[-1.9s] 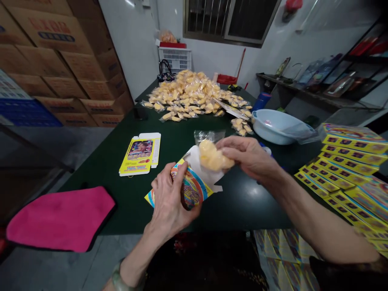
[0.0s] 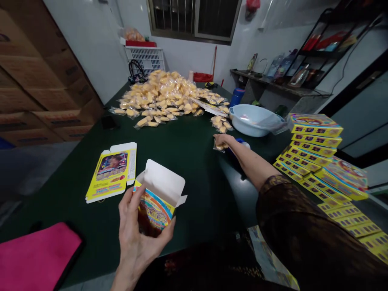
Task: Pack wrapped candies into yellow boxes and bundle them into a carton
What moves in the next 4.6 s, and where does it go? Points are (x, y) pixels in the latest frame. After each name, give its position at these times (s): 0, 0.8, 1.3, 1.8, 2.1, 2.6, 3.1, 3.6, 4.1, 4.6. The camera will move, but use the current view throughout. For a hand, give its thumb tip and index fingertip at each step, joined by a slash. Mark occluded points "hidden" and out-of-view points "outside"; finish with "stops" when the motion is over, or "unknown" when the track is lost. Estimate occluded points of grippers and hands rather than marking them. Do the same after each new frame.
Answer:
yellow printed candy box: (155, 206) (152, 211) (174, 211) (169, 207) (167, 207) (166, 208) (164, 213) (160, 218) (156, 222) (157, 219)
clear packet of yellow candies: (219, 145) (204, 163) (188, 180) (184, 174) (179, 177) (178, 184) (160, 186) (157, 198) (152, 212) (165, 208)
left hand: (167, 212)/(144, 184) (168, 218)/(143, 189) (193, 216)/(174, 187) (187, 212)/(167, 187) (186, 212)/(164, 188) (185, 213)/(164, 189) (188, 213)/(146, 202) (130, 205)/(143, 191) (142, 198)/(141, 193) (137, 201)/(132, 200)
right hand: (209, 143)/(211, 139) (202, 157)/(209, 154) (191, 167)/(197, 172) (188, 180)/(186, 165) (187, 180)/(190, 179) (186, 193)/(189, 184) (172, 196)/(176, 204) (165, 210)/(165, 215) (170, 216)/(157, 216) (155, 278)/(126, 277)

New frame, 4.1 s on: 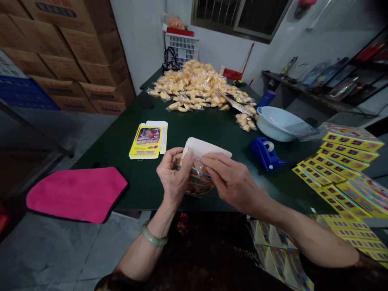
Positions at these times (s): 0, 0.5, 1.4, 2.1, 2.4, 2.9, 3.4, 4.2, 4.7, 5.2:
yellow printed candy box: (198, 172) (199, 171) (195, 173) (199, 177) (201, 177) (201, 177) (202, 179) (204, 179) (202, 175) (200, 174)
clear packet of yellow candies: (198, 164) (204, 167) hidden (202, 172) hidden hidden hidden hidden hidden hidden
left hand: (192, 152)/(186, 152) (190, 152)/(180, 155) (183, 167)/(185, 166) (178, 165)/(179, 161) (182, 165)/(188, 168) (188, 170)/(191, 165) (194, 170)/(197, 172) (206, 183)/(203, 175) (201, 177)/(206, 176) (206, 181)/(198, 163)
right hand: (212, 169)/(200, 169) (211, 192)/(194, 186) (198, 180)/(192, 171) (218, 169)/(215, 158) (219, 166)/(215, 167) (217, 174)/(213, 167) (219, 172)/(214, 169) (220, 180)/(215, 174) (216, 180)/(214, 174) (211, 175)/(211, 174)

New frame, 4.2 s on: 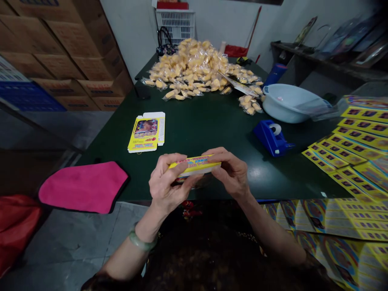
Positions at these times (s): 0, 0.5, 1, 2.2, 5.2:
left hand: (198, 173)/(193, 165) (194, 168)/(198, 167) (199, 171)/(188, 153) (190, 171)/(178, 175) (192, 168)/(186, 162)
right hand: (213, 170)/(207, 164) (210, 170)/(206, 164) (204, 165)/(204, 164) (206, 167)/(206, 164) (295, 140)/(292, 141)

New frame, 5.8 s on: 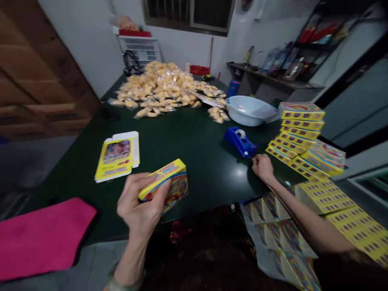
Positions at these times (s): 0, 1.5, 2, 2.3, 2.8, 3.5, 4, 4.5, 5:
left hand: (167, 182)/(157, 180) (166, 188)/(162, 185) (164, 188)/(161, 184) (164, 188)/(161, 184) (166, 187)/(161, 185) (168, 189)/(163, 187) (169, 196)/(170, 188) (170, 198)/(174, 180) (169, 195)/(175, 180)
right hand: (252, 157)/(254, 162) (173, 191)/(176, 208) (176, 185)/(178, 201) (175, 190)/(178, 205) (175, 193)/(178, 207) (174, 190)/(177, 206) (170, 186)/(180, 206) (175, 198)/(186, 213) (186, 196)/(188, 212)

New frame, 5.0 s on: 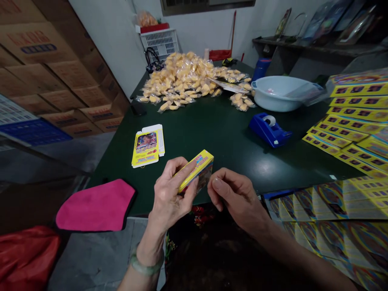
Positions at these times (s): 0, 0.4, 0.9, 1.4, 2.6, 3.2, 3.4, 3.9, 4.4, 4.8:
yellow printed candy box: (198, 172) (196, 174) (199, 173) (196, 169) (199, 173) (200, 174) (199, 175) (201, 177) (204, 178) (205, 181)
left hand: (194, 178)/(199, 164) (196, 180)/(195, 171) (196, 182)/(204, 165) (195, 182)/(207, 169) (195, 180)/(202, 167) (198, 180)/(203, 172) (195, 178)/(200, 169) (201, 188)/(206, 177) (208, 179)/(201, 185) (205, 173)/(200, 184)
right hand: (212, 178)/(214, 194) (206, 173)/(212, 190) (205, 174)/(213, 192) (206, 173)/(212, 193) (205, 177)/(212, 195) (202, 175)/(211, 193) (203, 181)/(212, 194) (205, 184)/(208, 163) (204, 185)/(210, 171) (205, 186)/(211, 173)

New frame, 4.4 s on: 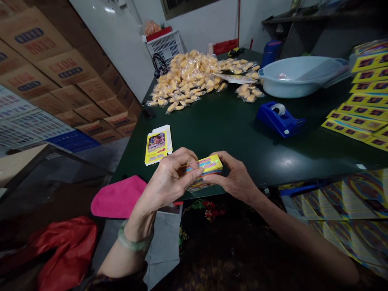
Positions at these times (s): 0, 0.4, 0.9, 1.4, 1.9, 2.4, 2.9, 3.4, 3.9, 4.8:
yellow printed candy box: (201, 170) (202, 172) (200, 173) stops
left hand: (203, 170)/(197, 176) (200, 165)/(196, 175) (205, 172)/(196, 172) (190, 168)/(193, 165) (194, 173)/(195, 176) (195, 178)/(194, 187) (195, 175)/(192, 182) (197, 179)/(198, 186) (200, 178)/(192, 183) (186, 168)/(188, 175)
right hand: (203, 177)/(208, 163) (204, 178)/(209, 165) (204, 180)/(210, 167) (203, 178)/(209, 166) (202, 181)/(210, 169) stops

